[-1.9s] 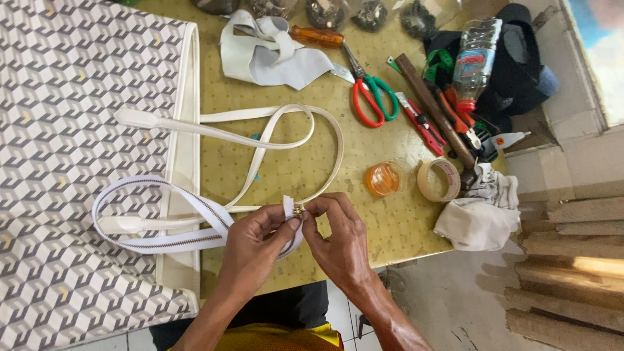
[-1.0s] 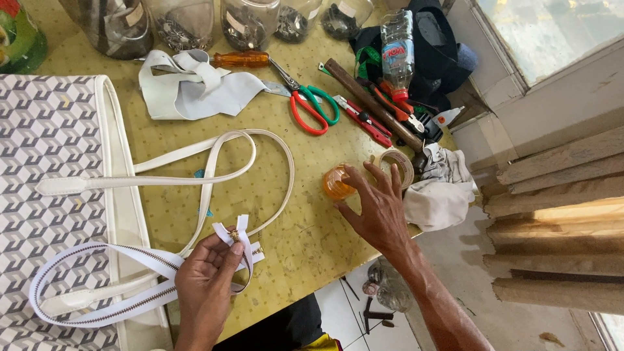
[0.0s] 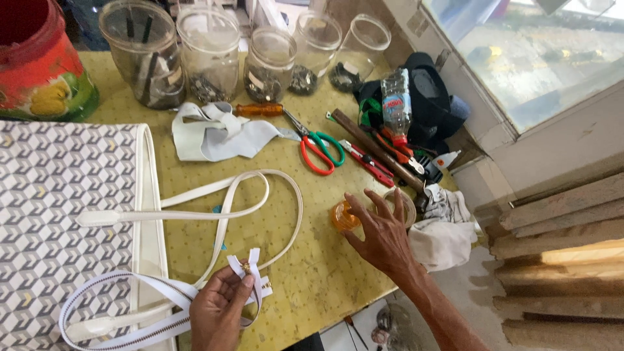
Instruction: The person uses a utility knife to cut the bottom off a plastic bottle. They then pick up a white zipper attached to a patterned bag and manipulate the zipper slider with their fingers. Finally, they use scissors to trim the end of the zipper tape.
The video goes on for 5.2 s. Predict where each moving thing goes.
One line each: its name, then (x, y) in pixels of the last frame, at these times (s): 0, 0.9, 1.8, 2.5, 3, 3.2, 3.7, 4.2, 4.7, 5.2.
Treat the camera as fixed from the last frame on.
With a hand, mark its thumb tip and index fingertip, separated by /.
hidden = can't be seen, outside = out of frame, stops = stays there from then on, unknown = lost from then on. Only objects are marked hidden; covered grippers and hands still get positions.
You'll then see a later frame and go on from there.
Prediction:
right hand: (345, 230)/(347, 195) (349, 227)/(358, 191) (355, 239)/(357, 211) (357, 243)/(359, 218) (323, 269)/(338, 240) (311, 260)/(315, 240) (276, 256)/(276, 247) (264, 259)/(260, 260) (268, 265)/(262, 257) (261, 269)/(263, 254)

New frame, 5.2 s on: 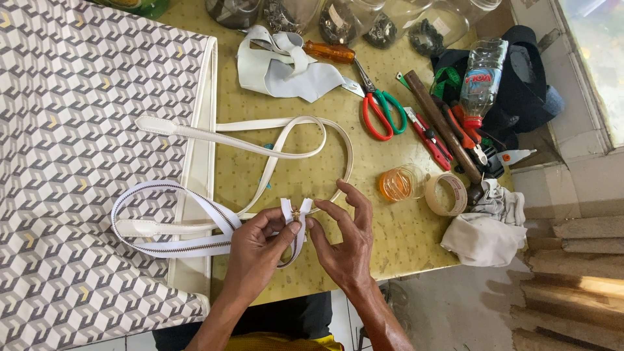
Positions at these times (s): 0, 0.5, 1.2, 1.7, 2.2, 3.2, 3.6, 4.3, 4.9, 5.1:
right hand: (309, 218)/(316, 203) (309, 212)/(311, 206) (324, 210)/(325, 199) (310, 219)/(305, 211) (308, 220)/(304, 208) (306, 220)/(303, 208) (306, 220)/(302, 209) (328, 217)/(331, 205) (320, 200)/(314, 201) (318, 206)/(314, 205)

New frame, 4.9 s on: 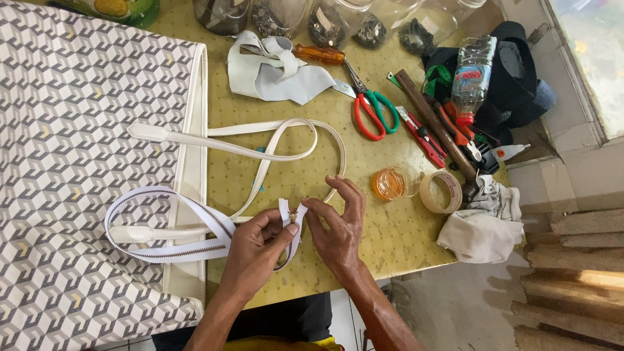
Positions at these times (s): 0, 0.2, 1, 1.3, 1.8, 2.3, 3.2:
left hand: (295, 226)/(299, 219) (294, 225)/(297, 218) (294, 224)/(295, 218) (294, 224)/(295, 217) (296, 224)/(298, 216) (297, 226)/(299, 216) (297, 227)/(294, 207)
right hand: (311, 202)/(304, 202) (309, 208)/(305, 207) (305, 210)/(302, 207) stops

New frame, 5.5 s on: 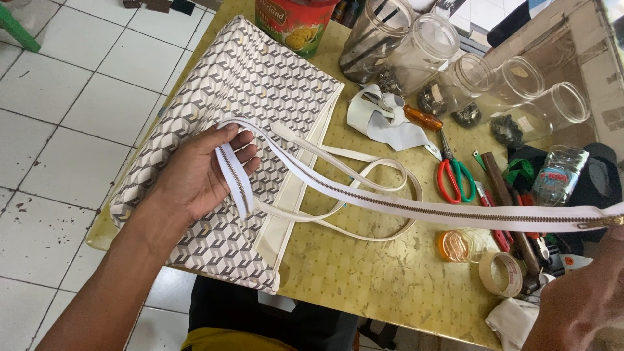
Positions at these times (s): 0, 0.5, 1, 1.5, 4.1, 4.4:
white zipper with metal teeth: (361, 198) (361, 205) (362, 208) (362, 211) (297, 202) (348, 179)
left hand: (234, 129)/(241, 131) (268, 172)/(276, 146) (259, 193)/(278, 143) (257, 194)/(274, 144) unknown
right hand: (623, 222)/(612, 226) (572, 231)/(572, 224) (553, 228)/(554, 219) (552, 231)/(552, 222) (456, 57)/(453, 56) (514, 107)/(508, 106)

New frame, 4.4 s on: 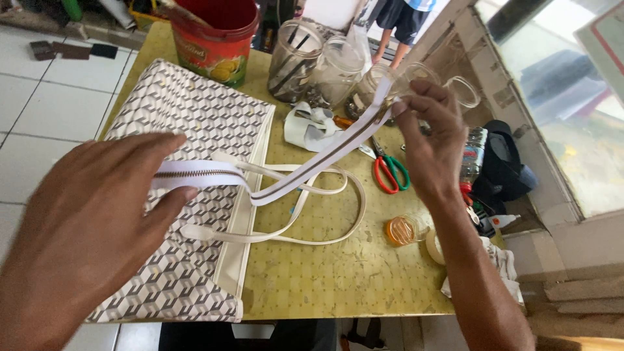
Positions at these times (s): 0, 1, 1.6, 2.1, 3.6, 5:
white zipper with metal teeth: (278, 190) (265, 185) stops
left hand: (188, 194)/(183, 137) (323, 237)/(325, 235) (318, 239)/(316, 237) (320, 236)/(321, 230) (323, 237)/(321, 234) (322, 238)/(319, 238)
right hand: (397, 106)/(393, 106) (346, 230)/(348, 218) (340, 229)/(340, 223) (328, 229)/(338, 218) (330, 229)/(333, 226) (332, 231)/(332, 226)

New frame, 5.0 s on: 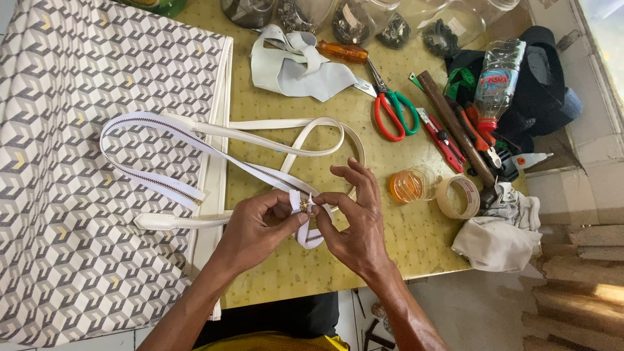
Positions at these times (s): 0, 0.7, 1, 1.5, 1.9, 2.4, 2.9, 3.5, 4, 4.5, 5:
left hand: (305, 217)/(303, 215) (307, 219)/(308, 214) (307, 219)/(308, 213) (302, 215)/(306, 206) (304, 214)/(304, 202) (303, 216)/(305, 198) (306, 217)/(309, 199) (307, 217)/(310, 199) (304, 215)/(306, 197) (305, 217)/(305, 198) (305, 215)/(304, 204)

